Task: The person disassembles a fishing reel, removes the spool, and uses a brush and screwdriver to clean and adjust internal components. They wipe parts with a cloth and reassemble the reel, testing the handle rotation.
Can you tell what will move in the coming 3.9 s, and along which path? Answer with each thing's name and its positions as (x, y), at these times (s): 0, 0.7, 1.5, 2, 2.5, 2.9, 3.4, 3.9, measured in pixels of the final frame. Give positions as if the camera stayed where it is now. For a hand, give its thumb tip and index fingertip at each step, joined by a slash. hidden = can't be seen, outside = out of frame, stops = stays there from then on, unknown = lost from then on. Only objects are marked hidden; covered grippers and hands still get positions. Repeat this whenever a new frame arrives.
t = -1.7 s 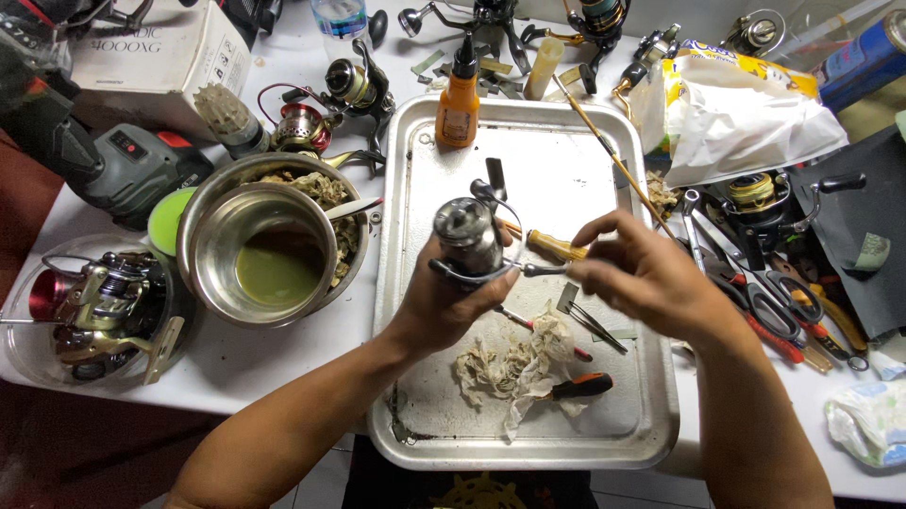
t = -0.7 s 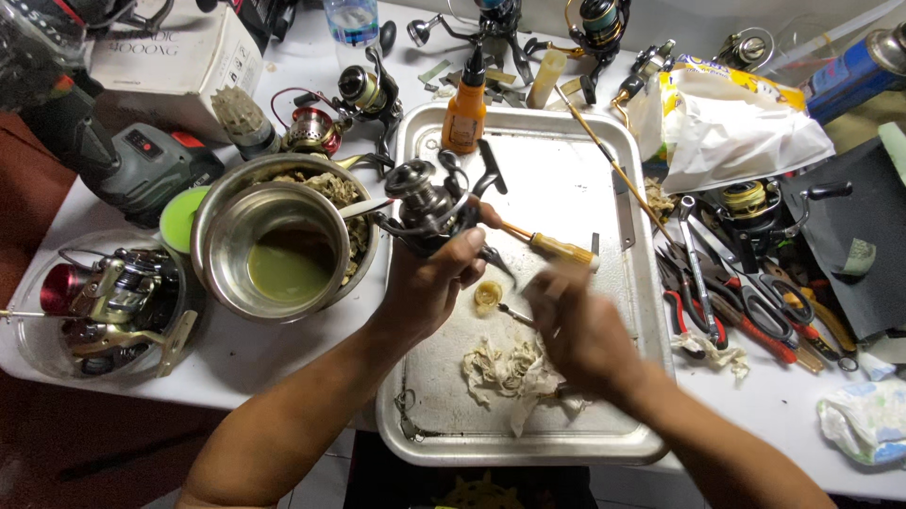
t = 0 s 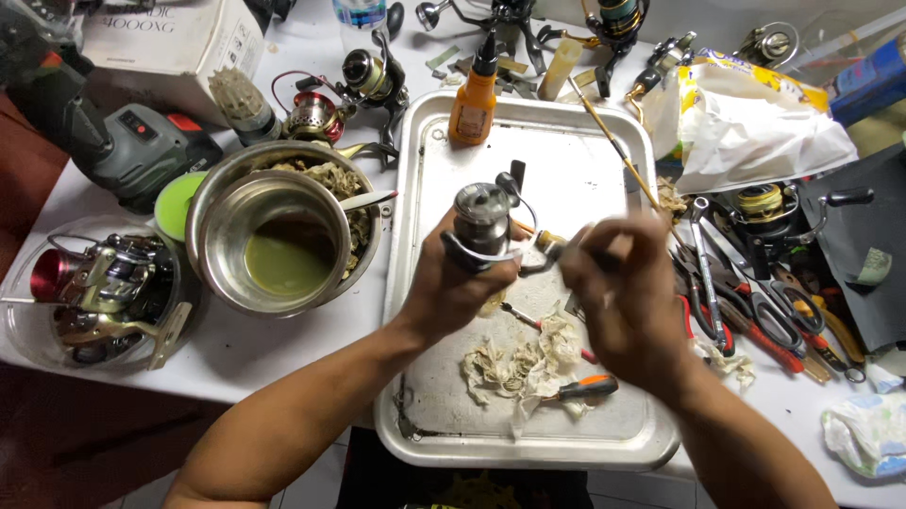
dark grey spinning fishing reel: (481, 229) (465, 213) (463, 247) (504, 235) (624, 190) (575, 218) (599, 212) (610, 186)
left hand: (527, 262)/(513, 225) (508, 233)/(501, 214) (517, 269)/(501, 228) (518, 266)/(540, 262) (512, 229)/(518, 219) (513, 245)/(505, 242) (515, 221)/(516, 198) (520, 292)/(510, 281)
right hand: (569, 260)/(588, 241) (547, 328)/(556, 295) (526, 316)/(515, 306) (601, 245)/(558, 275) (743, 199)/(696, 268) (643, 212)/(623, 280) (651, 221)/(635, 286) (688, 203)/(663, 272)

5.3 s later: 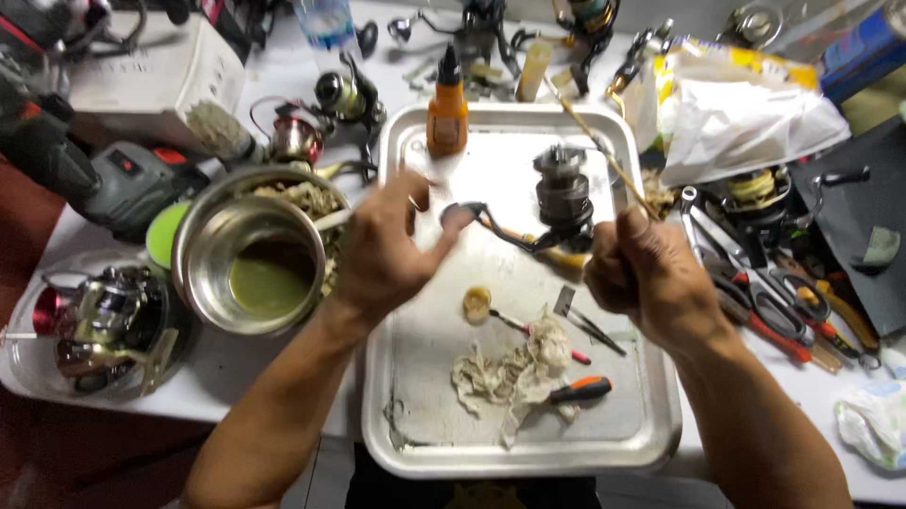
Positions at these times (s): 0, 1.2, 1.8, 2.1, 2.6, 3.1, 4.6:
left hand: (473, 214)/(433, 208) (494, 282)/(479, 213) (499, 286)/(516, 269) (472, 255)/(458, 244) (526, 334)/(524, 317) (502, 321)/(505, 295) (470, 238)/(466, 219)
right hand: (637, 205)/(623, 280) (642, 198)/(635, 269) (630, 203)/(625, 276) (674, 197)/(657, 279) (625, 200)/(616, 271) (642, 186)/(632, 262) (630, 194)/(619, 267)

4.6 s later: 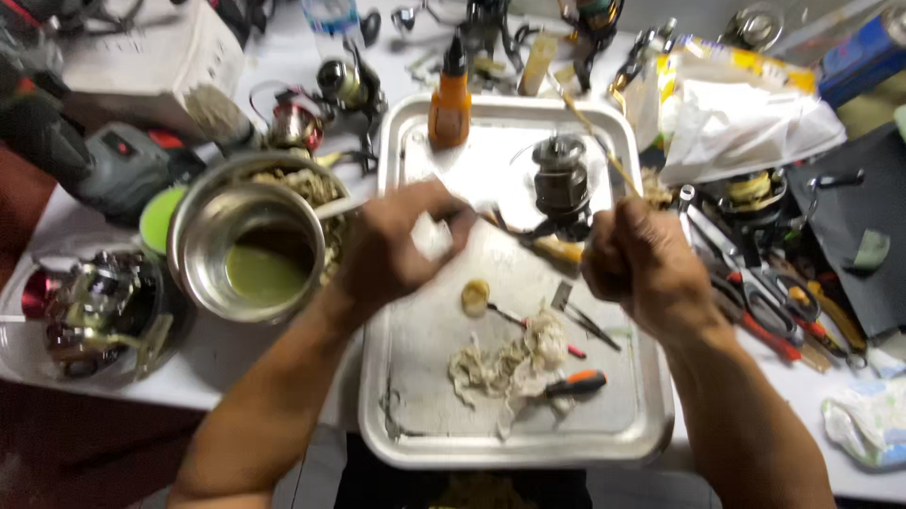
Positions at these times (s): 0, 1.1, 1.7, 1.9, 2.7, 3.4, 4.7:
dark grey spinning fishing reel: (562, 189) (561, 182) (566, 183) (568, 183) (581, 194) (576, 177) (566, 186)
left hand: (472, 231)/(468, 213) (474, 208)/(447, 205) (493, 298)/(487, 287) (475, 247)/(457, 231) (447, 200)/(436, 137) (382, 176)/(388, 140) (475, 211)/(458, 208)
right hand: (634, 191)/(620, 264) (632, 187)/(623, 259) (642, 190)/(628, 266) (645, 184)/(632, 262) (668, 194)/(652, 275) (659, 186)/(654, 265) (637, 191)/(627, 267)

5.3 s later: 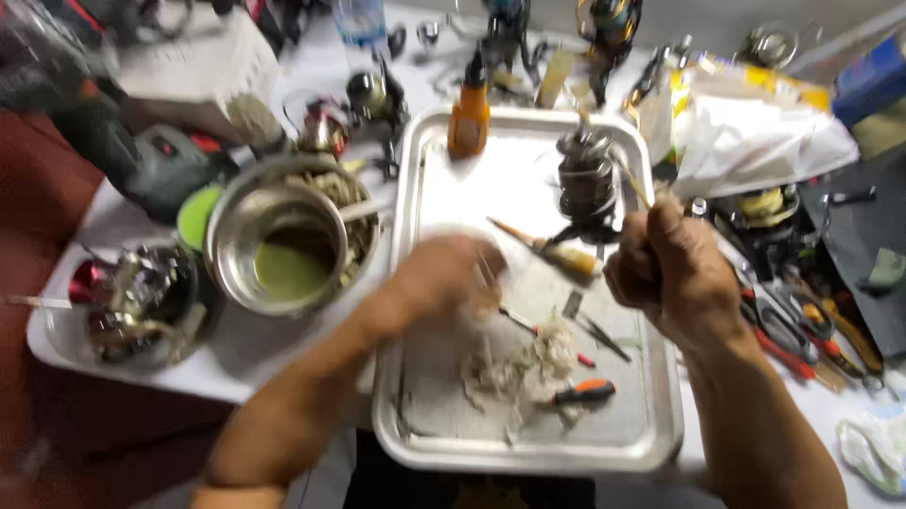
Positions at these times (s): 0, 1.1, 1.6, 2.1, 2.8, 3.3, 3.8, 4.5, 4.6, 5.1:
dark grey spinning fishing reel: (587, 184) (579, 199) (582, 190) (584, 189) (592, 189) (571, 180) (531, 181) (394, 79) (328, 34) outside
left hand: (493, 292)/(494, 275) (443, 198)/(449, 157) (542, 285)/(514, 267) (418, 197)/(430, 156) (436, 203)/(434, 163) (541, 299)/(530, 249) (455, 213)/(474, 273) (284, 169)/(352, 155) (278, 179)/(331, 160) (306, 202)/(313, 185)
right hand: (666, 194)/(650, 270) (652, 200)/(645, 271) (645, 202)/(649, 274) (664, 208)/(671, 269) (679, 202)/(663, 270) (659, 234)/(638, 294) (576, 255)/(549, 295) (416, 204)/(411, 196) (376, 158)/(375, 156) (277, 21)/(299, 47)

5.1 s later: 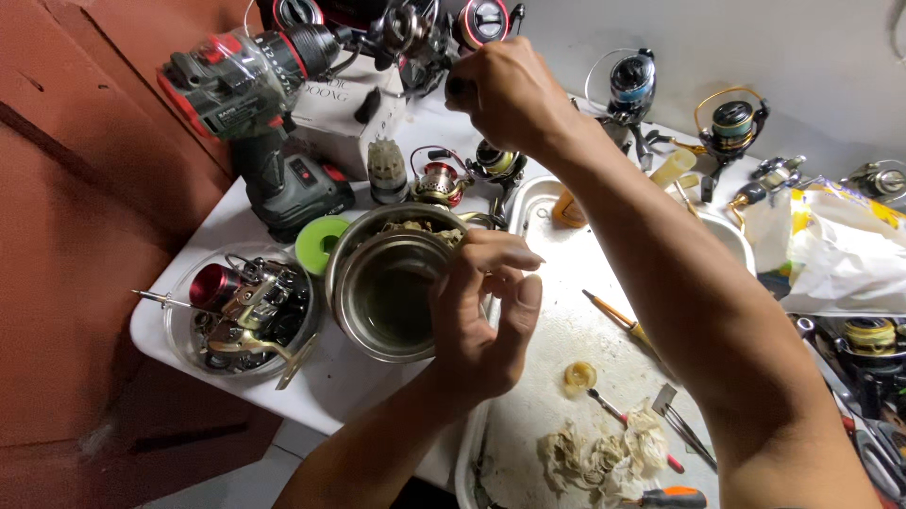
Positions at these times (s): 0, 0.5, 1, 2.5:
dark grey spinning fishing reel: (411, 34) (442, 72) (474, 85) (456, 95)
clear plastic water bottle with blue cap: (502, 88) (502, 88) (538, 98) (585, 138)
left hand: (529, 288)/(532, 270) (556, 297)/(555, 302) (561, 295)/(557, 302) (593, 306)/(581, 316)
right hand: (454, 85)/(467, 110) (448, 118)/(447, 128) (444, 127)/(452, 140) (459, 153)/(468, 134)

